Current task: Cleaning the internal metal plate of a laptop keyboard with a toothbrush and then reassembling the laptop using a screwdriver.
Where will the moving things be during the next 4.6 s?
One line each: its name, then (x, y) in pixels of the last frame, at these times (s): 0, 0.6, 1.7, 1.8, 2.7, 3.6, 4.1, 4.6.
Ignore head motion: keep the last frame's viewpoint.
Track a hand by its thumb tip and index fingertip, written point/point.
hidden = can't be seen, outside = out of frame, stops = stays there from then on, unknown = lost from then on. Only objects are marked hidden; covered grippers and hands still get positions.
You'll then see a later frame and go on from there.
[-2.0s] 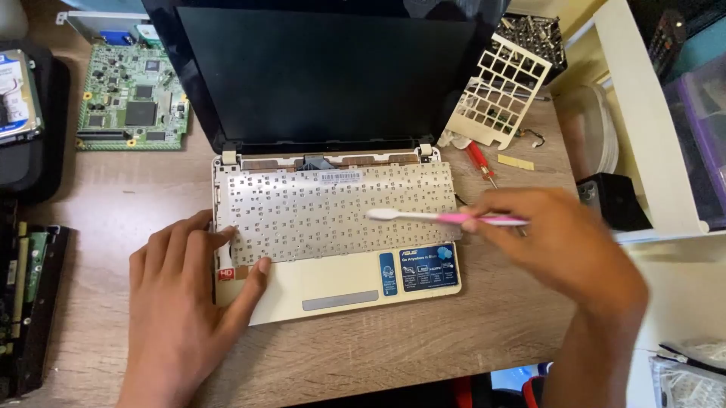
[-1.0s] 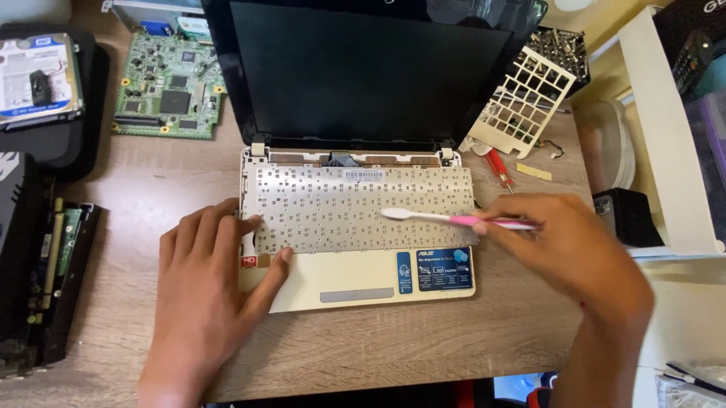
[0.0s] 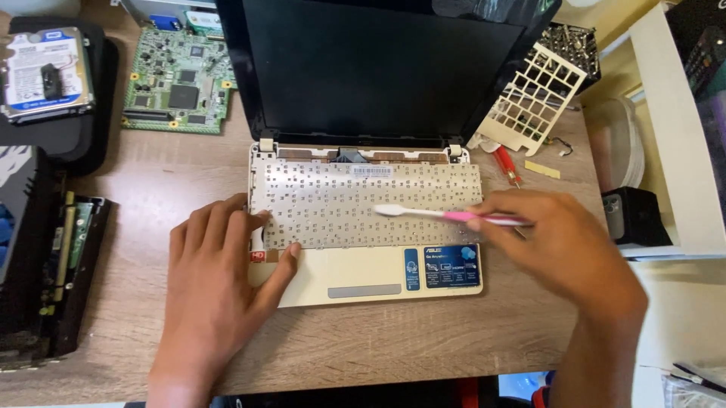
pink and white toothbrush: (454, 215) (433, 221) (436, 221) (418, 226) (388, 219) (376, 218) (354, 212) (354, 207)
right hand: (474, 229)/(467, 221) (453, 233)/(445, 228) (457, 236)/(450, 225) (440, 237)/(435, 220) (410, 231)/(412, 218) (394, 231)/(396, 217) (381, 224)/(380, 209) (382, 219)/(381, 206)

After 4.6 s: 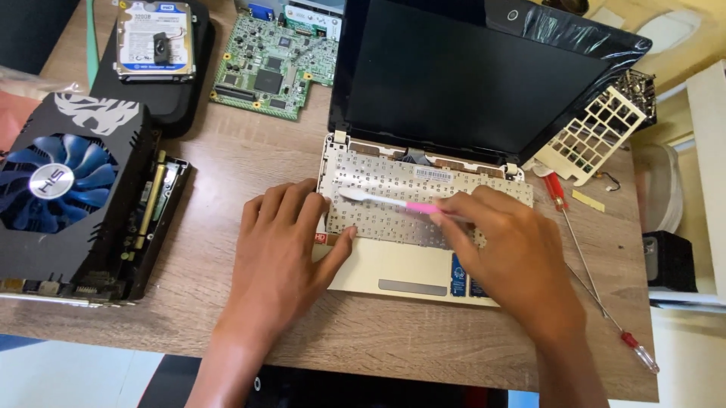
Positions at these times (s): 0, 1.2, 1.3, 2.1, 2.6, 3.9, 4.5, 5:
pink and white toothbrush: (415, 206) (413, 219) (410, 223) (407, 225) (416, 229) (420, 231) (435, 233) (440, 234)
left hand: (352, 231)/(324, 218) (350, 231)/(335, 192) stops
right hand: (442, 222)/(441, 209) (432, 233)/(417, 212) (427, 237)/(413, 220) (430, 238)/(416, 225) (433, 242)/(421, 228) (441, 246)/(426, 231) (456, 246)/(446, 237) (459, 247)/(447, 234)

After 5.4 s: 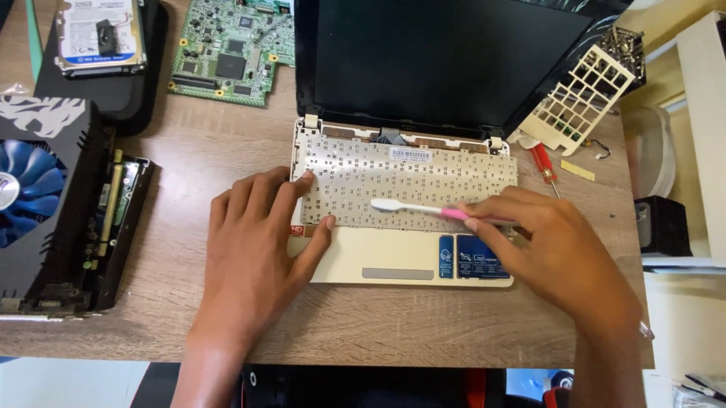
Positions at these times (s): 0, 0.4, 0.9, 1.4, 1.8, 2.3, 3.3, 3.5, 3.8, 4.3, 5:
pink and white toothbrush: (448, 212) (441, 219) (460, 220) (466, 223) (469, 222) (477, 222) (478, 229) (486, 226) (481, 229) (506, 226) (507, 226)
right hand: (469, 231)/(457, 217) (461, 237)/(448, 220) (478, 236)/(469, 223) (487, 238)/(474, 219) (490, 241)/(475, 224) (494, 237)/(484, 221) (496, 242)/(484, 228) (504, 243)/(488, 227) (498, 245)/(485, 230) (525, 241)/(510, 222) (523, 240)/(509, 224)

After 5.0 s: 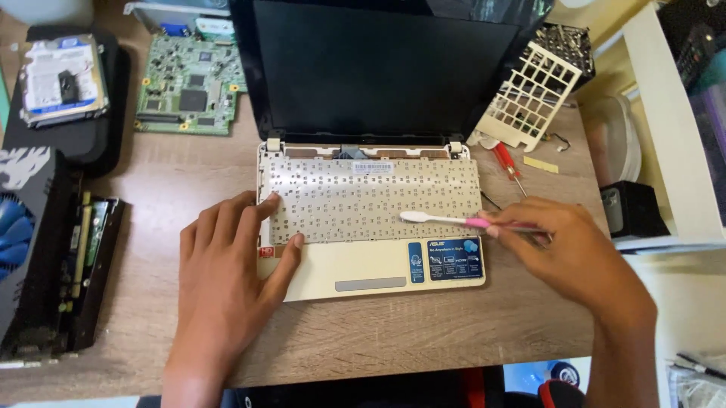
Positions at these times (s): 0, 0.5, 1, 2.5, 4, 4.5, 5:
pink and white toothbrush: (475, 222) (497, 219) (514, 221) (527, 226) (537, 235) (529, 235) (494, 239)
right hand: (491, 234)/(478, 220) (516, 235)/(502, 216) (528, 233)/(513, 213) (536, 230)/(526, 223) (545, 242)/(530, 236) (539, 245)/(528, 236) (505, 249)/(490, 241)

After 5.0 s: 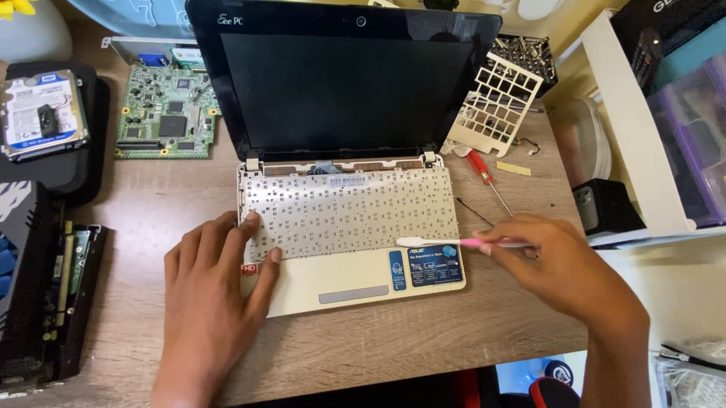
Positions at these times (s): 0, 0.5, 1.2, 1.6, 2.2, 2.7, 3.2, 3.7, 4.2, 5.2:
pink and white toothbrush: (471, 243) (479, 237) (491, 228) (464, 228) (438, 240) (433, 240) (432, 230) (402, 235) (378, 241) (348, 233)
left hand: (275, 257)/(258, 222) (277, 257)/(259, 224) (278, 256)/(261, 223) (278, 255)/(260, 222) (278, 256)/(261, 221) (266, 254)/(260, 217) (265, 253)/(258, 220) (259, 257)/(263, 215) (257, 258)/(263, 217) (248, 259)/(261, 218)
right hand: (481, 251)/(468, 245) (498, 245)/(485, 231) (509, 237)/(496, 223) (475, 237)/(463, 227) (452, 252)/(441, 242) (447, 248)/(438, 236) (451, 246)/(444, 230) (415, 249)/(410, 233) (394, 249)/(387, 239) (365, 244)/(359, 227)

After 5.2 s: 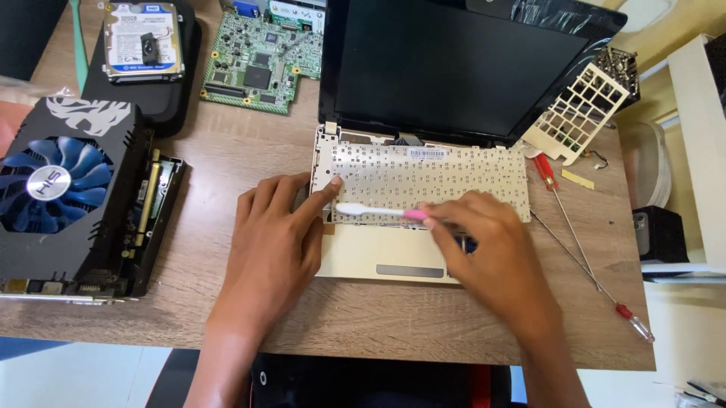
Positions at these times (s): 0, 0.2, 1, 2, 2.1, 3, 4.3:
pink and white toothbrush: (413, 213) (416, 204) (397, 160) (404, 180) (402, 179) (418, 193) (425, 183)
left hand: (318, 219)/(337, 182) (317, 218)/(336, 181) (318, 224)/(330, 193) (321, 209)/(315, 188) (323, 208)/(317, 171) (318, 218)/(331, 171) (323, 218)/(334, 172)
right hand: (430, 227)/(423, 210) (435, 217)/(429, 201) (416, 170)/(407, 165) (425, 190)/(410, 178) (422, 192)/(404, 185) (434, 198)/(424, 202) (446, 194)/(434, 188)

